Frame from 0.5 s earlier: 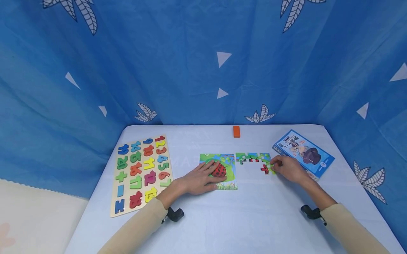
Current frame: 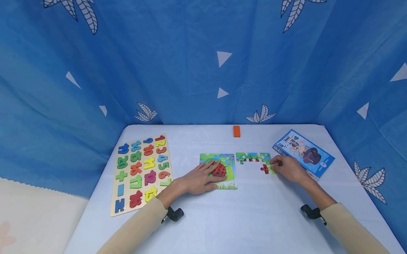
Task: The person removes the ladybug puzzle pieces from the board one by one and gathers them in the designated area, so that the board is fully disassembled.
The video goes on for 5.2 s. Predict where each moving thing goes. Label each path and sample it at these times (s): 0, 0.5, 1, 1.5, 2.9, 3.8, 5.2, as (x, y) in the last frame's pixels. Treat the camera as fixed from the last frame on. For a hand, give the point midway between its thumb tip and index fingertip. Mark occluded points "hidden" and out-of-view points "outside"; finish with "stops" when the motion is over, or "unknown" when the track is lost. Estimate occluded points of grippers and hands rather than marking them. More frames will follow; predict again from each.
red black-spotted jigsaw piece: (219, 170) (219, 170) (219, 170) (219, 170) (217, 169) (217, 169) (230, 166)
right hand: (273, 167) (272, 167) (268, 162) (235, 165) (217, 171) (217, 164) (231, 161)

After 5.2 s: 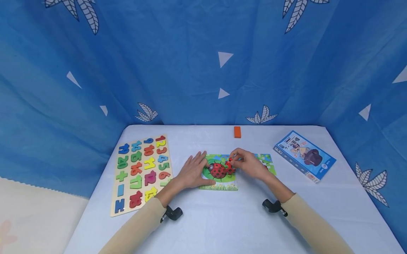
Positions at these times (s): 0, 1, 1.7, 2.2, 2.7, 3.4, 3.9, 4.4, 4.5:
red black-spotted jigsaw piece: (230, 167) (257, 167) (257, 168) stops
right hand: (231, 161) (257, 161) (256, 163) (256, 164) (255, 165) (256, 165) (256, 165) (255, 162) (252, 163)

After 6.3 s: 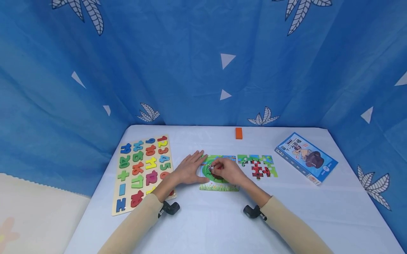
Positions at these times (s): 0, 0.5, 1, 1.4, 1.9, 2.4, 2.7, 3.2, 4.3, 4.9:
green jigsaw piece with ladybug face: (207, 171) (207, 170) (208, 170) (221, 166) (242, 166) (244, 168) stops
right hand: (211, 170) (211, 170) (213, 169) (227, 165) (246, 165) (248, 167) (247, 168) (247, 169) (248, 169) (249, 162)

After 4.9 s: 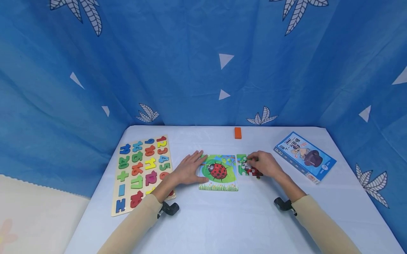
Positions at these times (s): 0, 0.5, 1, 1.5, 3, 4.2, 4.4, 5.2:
right hand: (248, 161) (247, 159) (246, 160) (247, 160) (244, 160) (229, 179) stops

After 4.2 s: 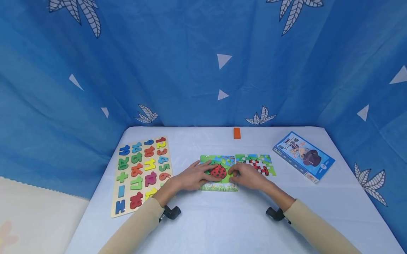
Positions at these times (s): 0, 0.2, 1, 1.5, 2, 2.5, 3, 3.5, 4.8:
green and white corner jigsaw piece: (231, 185) (232, 184) (230, 181) (238, 180) (263, 180) (273, 181) (273, 181) (273, 183) hidden
right hand: (229, 179) (229, 179) (229, 178) (239, 175) (263, 174) (273, 176) (272, 177) (272, 178) (243, 174)

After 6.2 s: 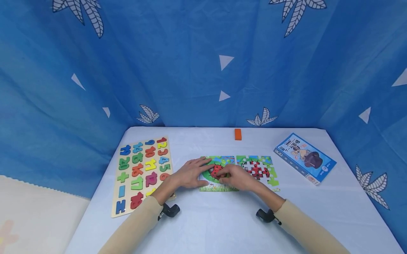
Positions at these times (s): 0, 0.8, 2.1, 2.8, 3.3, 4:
grass-patterned edge jigsaw piece: (219, 186) (221, 185) (254, 183) (258, 183) (260, 184) (261, 185)
right hand: (217, 180) (216, 183) (251, 182) (256, 183) stops

